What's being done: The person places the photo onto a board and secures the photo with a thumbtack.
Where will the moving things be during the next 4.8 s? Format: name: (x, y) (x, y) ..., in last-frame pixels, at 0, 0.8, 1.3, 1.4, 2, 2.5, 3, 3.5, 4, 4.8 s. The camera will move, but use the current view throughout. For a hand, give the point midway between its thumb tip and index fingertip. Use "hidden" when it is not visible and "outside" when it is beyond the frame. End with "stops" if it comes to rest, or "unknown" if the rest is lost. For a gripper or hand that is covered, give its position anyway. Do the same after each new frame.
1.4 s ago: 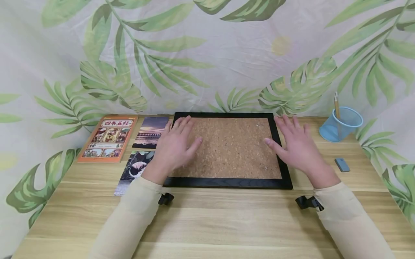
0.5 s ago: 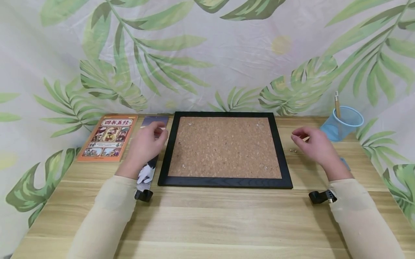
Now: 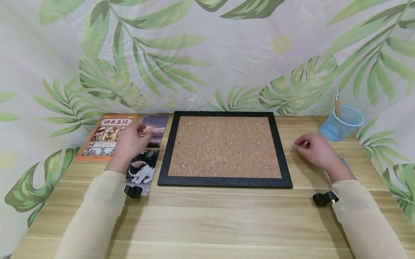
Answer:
sunset bridge photo: (153, 132) (149, 132) (150, 132) (150, 132) (149, 131) (143, 131) (145, 130) (158, 134) (178, 137) (199, 140)
small metal thumbtack: (291, 149) (291, 150) (289, 150) (289, 150) (287, 149) (285, 148) (287, 145) (287, 144) (283, 143) (277, 143)
left hand: (142, 130) (138, 135) (139, 135) (139, 135) (135, 131) (133, 129) (133, 127) (147, 133) (166, 136) (186, 138)
right hand: (285, 146) (282, 149) (282, 150) (282, 150) (279, 149) (277, 148) (279, 146) (278, 144) (276, 143) (270, 144)

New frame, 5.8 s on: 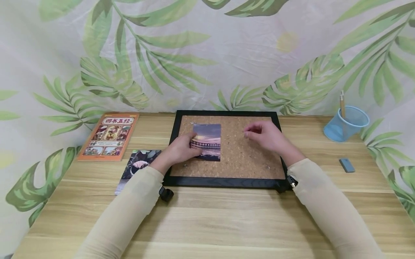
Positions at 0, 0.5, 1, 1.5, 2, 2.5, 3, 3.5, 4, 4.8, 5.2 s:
small metal thumbtack: (244, 132) (226, 130) (211, 126) (207, 126) stops
left hand: (193, 140) (193, 141) (193, 142) (192, 141) (192, 141) (193, 141) (193, 141) (193, 141) (191, 140) (188, 138) (183, 137)
right hand: (236, 133) (219, 130) (204, 127) (200, 125) (201, 125) (200, 125) (202, 126) (202, 127) (204, 124) (217, 132) (227, 135)

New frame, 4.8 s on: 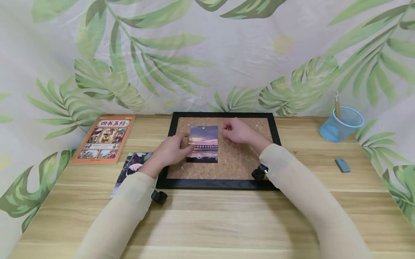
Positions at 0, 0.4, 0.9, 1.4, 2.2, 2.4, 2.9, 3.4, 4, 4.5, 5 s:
black and white cat photo: (132, 170) (132, 170) (132, 170) (132, 170) (136, 176) (136, 176) (133, 174) (133, 174) (136, 168) (144, 164) (165, 161)
left hand: (185, 139) (180, 138) (165, 145) (147, 154) (121, 172) (121, 172) (119, 173) (116, 170) (120, 164) (127, 159) (148, 155)
right hand: (214, 133) (224, 136) (246, 141) (263, 145) (287, 148) (287, 150) (288, 153) (288, 151) (285, 152) stops

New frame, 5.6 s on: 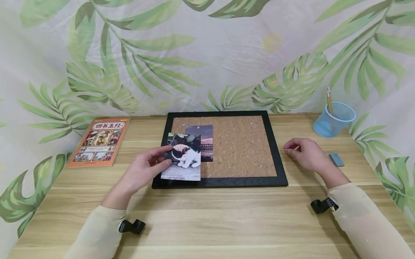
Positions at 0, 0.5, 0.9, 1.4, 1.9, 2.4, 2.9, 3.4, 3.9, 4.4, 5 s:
black and white cat photo: (183, 157) (200, 150) (212, 148) (224, 145) (234, 141) (239, 141) (242, 143) stops
small metal thumbtack: (284, 149) (284, 150) (283, 149) (283, 149) (281, 149) (279, 148) (274, 147) (260, 138) (246, 131) (238, 126) (237, 126)
left hand: (165, 154) (182, 150) (194, 147) (207, 144) (216, 140) (222, 139) (224, 141) stops
right hand: (276, 150) (276, 150) (275, 150) (275, 150) (273, 150) (271, 150) (267, 147) (252, 137) (238, 129) (231, 125) (229, 125)

